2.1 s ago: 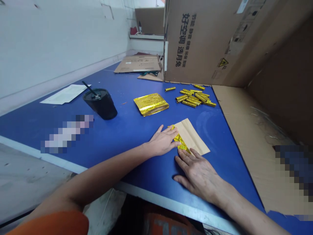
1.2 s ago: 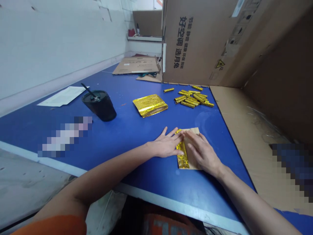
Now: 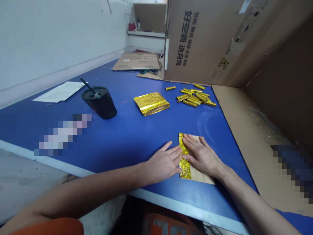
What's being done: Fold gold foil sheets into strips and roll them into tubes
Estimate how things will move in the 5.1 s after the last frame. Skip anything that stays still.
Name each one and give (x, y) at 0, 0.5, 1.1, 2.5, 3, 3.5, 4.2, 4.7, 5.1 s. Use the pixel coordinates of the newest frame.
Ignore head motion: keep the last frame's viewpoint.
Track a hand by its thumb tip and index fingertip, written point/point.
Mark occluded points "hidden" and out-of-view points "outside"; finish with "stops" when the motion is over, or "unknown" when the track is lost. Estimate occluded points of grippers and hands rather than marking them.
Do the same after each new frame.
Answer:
gold foil sheet with tan paper backing: (192, 161) (187, 160) (190, 149) (179, 142) (178, 142) (176, 142) (175, 142) (173, 141) (176, 142)
left hand: (182, 170)/(183, 157) (180, 172)/(174, 166) (180, 168)/(176, 156) (167, 142)/(168, 141) (168, 144)/(172, 142) (168, 145)/(173, 141) (165, 143)/(170, 141) (189, 172)/(183, 141) unknown
right hand: (184, 155)/(182, 139) (185, 151)/(184, 138) (177, 161)/(175, 143) (189, 145)/(191, 148) (189, 144)/(189, 137) (191, 147)/(181, 141) (191, 148)/(182, 141) stops

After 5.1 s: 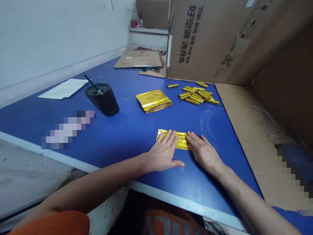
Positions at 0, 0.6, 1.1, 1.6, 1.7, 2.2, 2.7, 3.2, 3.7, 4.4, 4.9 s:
gold foil sheet with tan paper backing: (178, 140) (179, 139) (178, 139) (176, 139) (176, 139) (176, 139) (176, 139) (174, 139) (174, 142) stops
right hand: (191, 145)/(184, 137) (191, 145)/(186, 136) (180, 158)/(182, 139) stops

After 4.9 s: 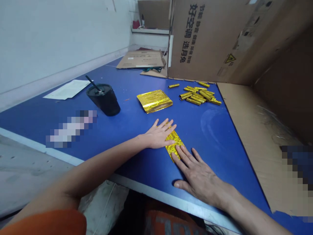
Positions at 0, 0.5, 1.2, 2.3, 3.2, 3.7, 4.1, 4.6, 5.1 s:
gold foil sheet with tan paper backing: (173, 143) (170, 138) (182, 146) (176, 140) (175, 143) (175, 142) (176, 143) (175, 142) (175, 145)
left hand: (175, 142)/(176, 126) (181, 164)/(183, 140) (172, 181)/(173, 150) (171, 154)/(168, 138) (167, 144)/(176, 136) (168, 143)/(176, 136) (173, 152)/(174, 135) (185, 169)/(185, 141) (174, 148)/(183, 149)

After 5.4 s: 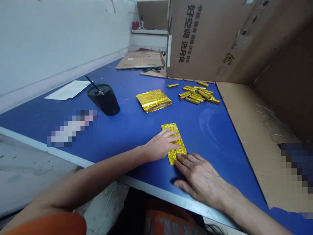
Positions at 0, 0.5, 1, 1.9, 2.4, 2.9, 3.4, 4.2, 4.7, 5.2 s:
left hand: (173, 148)/(181, 148) (173, 155)/(179, 151) (175, 159)/(179, 154) (172, 148)/(182, 150) (172, 150)/(181, 150) (177, 150)/(176, 151) (176, 150)/(174, 150) (175, 146)/(182, 143) stops
right hand: (175, 181)/(173, 163) (175, 181)/(169, 165) (178, 157)/(174, 141) (193, 158)/(183, 155) (185, 156)/(180, 155) (185, 147)/(184, 150) (187, 147)/(183, 143) (187, 148)/(183, 142) (187, 147)/(183, 143) (182, 151)/(182, 151)

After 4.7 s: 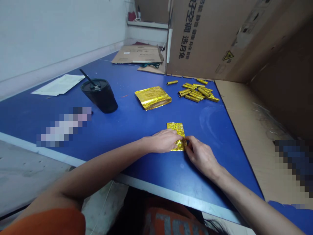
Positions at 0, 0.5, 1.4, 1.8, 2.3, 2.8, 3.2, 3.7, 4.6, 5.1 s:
gold foil sheet with tan paper backing: (176, 136) (176, 137) (177, 141) (177, 141) (177, 142) (176, 141) (175, 142) (176, 143) (185, 131) (185, 146)
left hand: (176, 145)/(181, 142) (175, 143)/(181, 140) (185, 173)/(188, 151) (183, 178)/(189, 158) (184, 182)/(190, 161) (184, 184)/(191, 160) (183, 193)/(188, 164) (184, 192)/(188, 165) (176, 138)/(174, 134) (175, 138)/(181, 138)
right hand: (188, 146)/(184, 142) (183, 149)/(183, 149) (191, 145)/(189, 142) (193, 144)/(190, 139) (194, 142)/(190, 137) (190, 149)/(184, 147) (188, 147)/(183, 145) (190, 144)/(185, 142) (179, 162)/(175, 151) (190, 144)/(183, 136)

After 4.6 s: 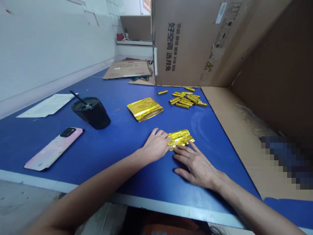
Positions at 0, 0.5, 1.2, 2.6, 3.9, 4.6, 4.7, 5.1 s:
gold foil sheet with tan paper backing: (179, 139) (180, 154) (177, 156) (176, 157) (177, 150) stops
left hand: (171, 147)/(169, 143) (170, 147)/(176, 146) (170, 150)/(172, 144) (164, 165)/(171, 151) (170, 160)/(169, 152) (169, 153)/(169, 149) stops
right hand: (176, 171)/(172, 160) (185, 151)/(177, 144) (182, 165)/(178, 152) (190, 171)/(182, 155) (184, 163)/(182, 157) (186, 158)/(186, 161) (186, 158)/(187, 161) (186, 159)/(183, 152)

